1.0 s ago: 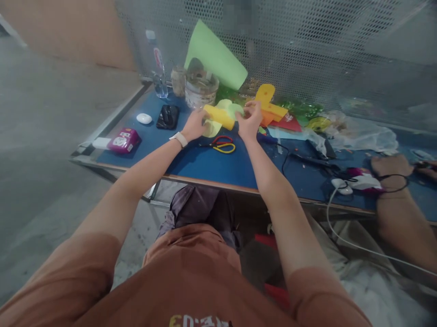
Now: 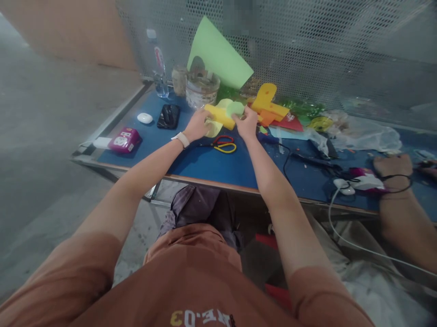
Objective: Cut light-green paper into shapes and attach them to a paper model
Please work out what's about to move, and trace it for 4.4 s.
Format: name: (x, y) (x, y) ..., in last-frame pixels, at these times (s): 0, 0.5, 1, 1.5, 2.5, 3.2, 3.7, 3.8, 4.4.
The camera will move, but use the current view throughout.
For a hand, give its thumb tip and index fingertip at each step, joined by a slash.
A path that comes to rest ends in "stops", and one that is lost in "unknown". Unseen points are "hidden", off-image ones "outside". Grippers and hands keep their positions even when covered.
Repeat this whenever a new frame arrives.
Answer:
yellow paper tube model with pale wings: (219, 116) (218, 117) (214, 120) (214, 123) (207, 121) stops
small light-green paper cutout: (235, 109) (236, 108) (232, 109) (231, 112) (235, 117) (231, 123) stops
green and blue glue gun: (264, 137) (264, 137) (264, 137) (264, 137) (264, 137) (261, 136) (259, 115) (259, 110) (240, 113)
left hand: (208, 127)/(212, 121) (205, 119)/(207, 110) (203, 115)/(202, 113) (220, 122)/(219, 115) (208, 122)/(212, 115) (212, 120)/(215, 115) (211, 119)/(213, 115) (210, 119)/(211, 114) (212, 126)/(212, 117)
right hand: (222, 111)/(231, 111) (221, 112)/(229, 106) (216, 114)/(225, 107) (214, 115)/(223, 108) (222, 115)/(231, 108) (258, 143)/(259, 135) unknown

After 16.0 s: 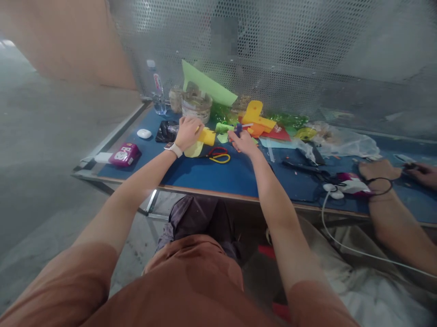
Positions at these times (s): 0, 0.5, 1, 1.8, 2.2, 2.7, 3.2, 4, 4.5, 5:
left hand: (205, 126)/(203, 129) (206, 125)/(205, 127) (204, 125)/(201, 125) (202, 129)/(202, 129) (206, 134)/(204, 131) (206, 129)/(203, 130) (205, 125)/(201, 126) (201, 123)/(199, 126) (208, 124)/(206, 124) (122, 77)/(159, 71)

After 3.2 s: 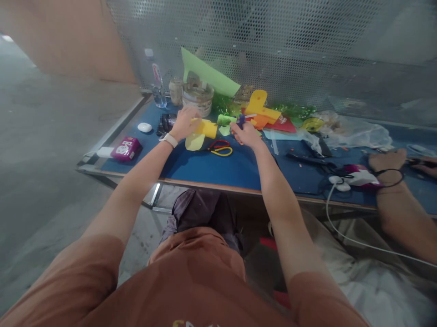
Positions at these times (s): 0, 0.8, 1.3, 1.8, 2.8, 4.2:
left hand: (206, 117)/(203, 118) (202, 116)/(201, 119) (210, 116)/(208, 116) (118, 66)/(157, 59) (210, 134)/(211, 125) (210, 133)/(213, 124)

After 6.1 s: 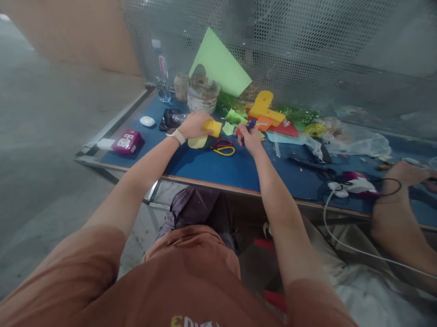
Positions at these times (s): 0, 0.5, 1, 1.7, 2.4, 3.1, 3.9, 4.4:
small light-green paper cutout: (228, 129) (228, 129) (228, 129) (228, 129) (228, 129) (228, 129) (232, 114) (230, 109)
green and blue glue gun: (245, 122) (241, 124) (244, 124) (246, 126) (270, 114) (255, 137) (264, 141) (264, 141)
right hand: (233, 118)/(233, 131) (232, 121)/(233, 136) (235, 123)/(236, 137) (235, 123)/(240, 137) (258, 114)/(258, 121) (260, 137)/(257, 134) (229, 119)/(234, 124) (226, 113)/(233, 123)

